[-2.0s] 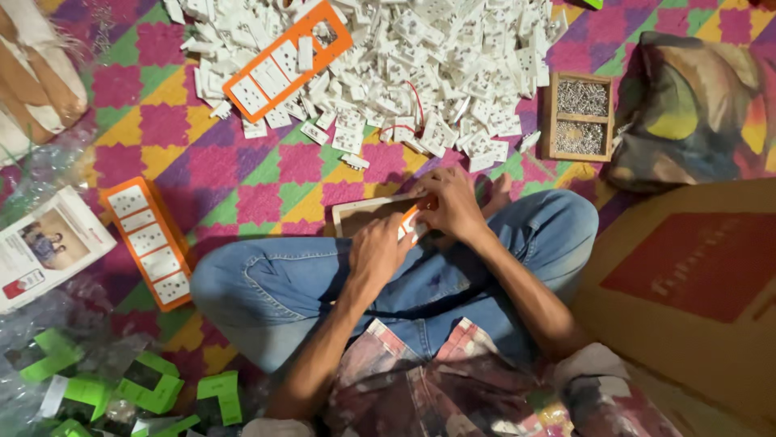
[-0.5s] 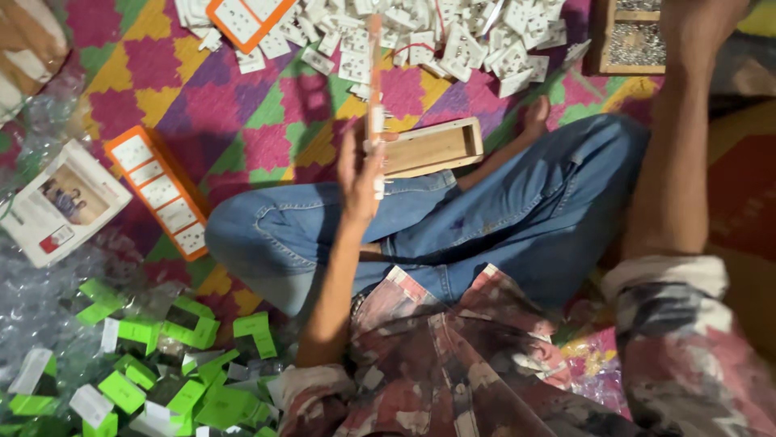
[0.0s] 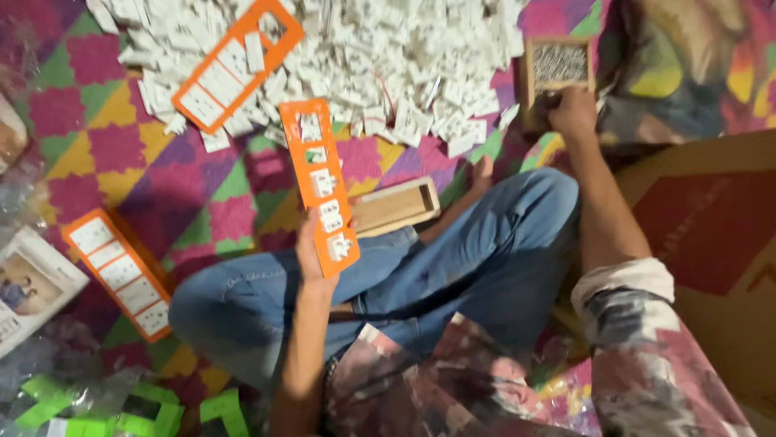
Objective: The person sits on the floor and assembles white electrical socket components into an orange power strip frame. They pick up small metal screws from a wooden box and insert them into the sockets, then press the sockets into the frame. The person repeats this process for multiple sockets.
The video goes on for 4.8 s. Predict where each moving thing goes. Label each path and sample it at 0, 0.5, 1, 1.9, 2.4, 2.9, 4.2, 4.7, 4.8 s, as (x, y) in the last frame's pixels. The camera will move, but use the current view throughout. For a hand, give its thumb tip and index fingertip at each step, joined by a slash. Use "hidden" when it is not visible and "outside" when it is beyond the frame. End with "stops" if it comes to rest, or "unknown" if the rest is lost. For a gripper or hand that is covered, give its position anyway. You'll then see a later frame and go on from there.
orange power strip frame with white sockets and two empty slots: (320, 185) (328, 187) (331, 184) (334, 179) (336, 181) (358, 183) (355, 181) stops
left hand: (311, 209)/(333, 186) (318, 203)/(338, 178) (320, 203)/(338, 177) (326, 197)/(342, 176) (331, 201)/(341, 178) (351, 203)/(360, 181) (339, 197)/(361, 186) (333, 193)/(358, 185) (331, 193)/(357, 185)
right hand: (554, 107)/(555, 98) (550, 104)/(559, 96) (549, 103)/(558, 97) (566, 53)/(574, 47) (455, 105)/(453, 96) (383, 187)/(381, 180) (374, 183)/(369, 178) stops

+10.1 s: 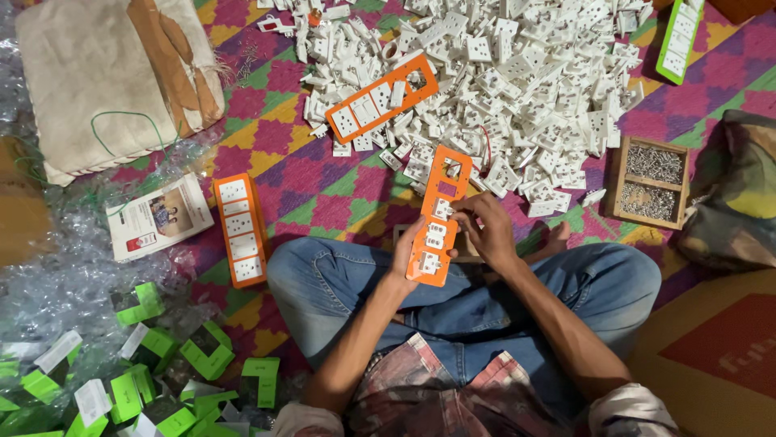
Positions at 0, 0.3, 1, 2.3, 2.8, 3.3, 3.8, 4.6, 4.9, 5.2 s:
orange power strip frame with white sockets and two empty slots: (440, 216) (440, 216) (439, 216) (440, 216) (434, 212) (428, 215) stops
left hand: (421, 217)/(448, 213) (419, 216)/(447, 214) (419, 216)/(447, 213) (419, 217)/(448, 214) (412, 212)/(439, 210) (404, 222)/(439, 223) (405, 224)/(436, 220) (406, 212)/(433, 207) stops
right hand: (455, 217)/(458, 206) (454, 216)/(458, 208) (454, 215)/(459, 207) (454, 215)/(459, 206) (449, 223)/(450, 203) (445, 232)/(452, 215) (447, 231)/(455, 218) (445, 225)/(450, 213) (444, 227)/(443, 205) (443, 226)/(442, 207)

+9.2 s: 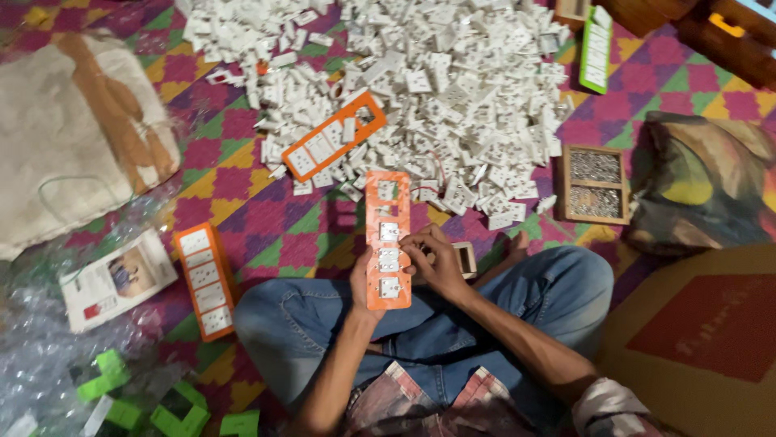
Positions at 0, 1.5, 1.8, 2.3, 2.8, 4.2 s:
orange power strip frame with white sockets and two empty slots: (388, 239) (440, 257) (444, 273) (440, 271) (438, 273) (434, 274)
left hand: (368, 245)/(393, 237) (450, 286)/(424, 238) (445, 301)/(429, 245) (442, 302)/(426, 248) (440, 304)/(424, 251) (435, 306)/(423, 254)

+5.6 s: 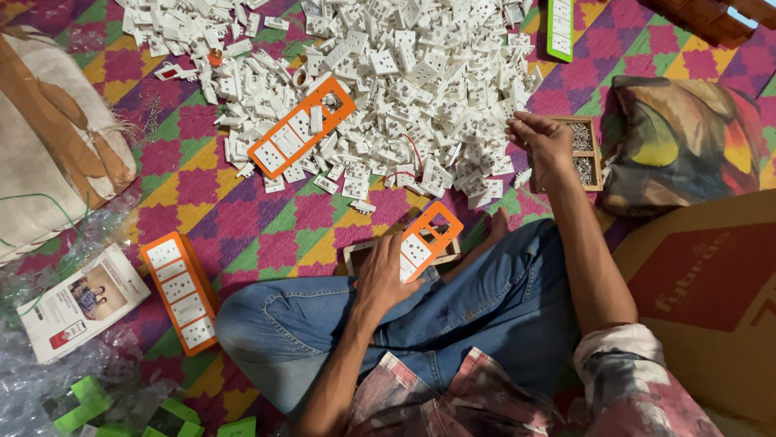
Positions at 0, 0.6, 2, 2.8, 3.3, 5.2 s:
orange power strip frame with white sockets and two empty slots: (415, 251) (408, 246) (396, 244) (397, 245) (399, 246) (365, 216)
left hand: (419, 284)/(399, 232) (418, 276)/(393, 227) (407, 273)/(376, 232) (402, 275)/(381, 231) (399, 273)/(385, 232) (358, 244)/(355, 223)
right hand: (518, 124)/(516, 116) (482, 168)/(480, 164) (415, 251)/(407, 245) (420, 254)/(414, 247) (411, 257)/(418, 250) (570, 157)/(579, 157)

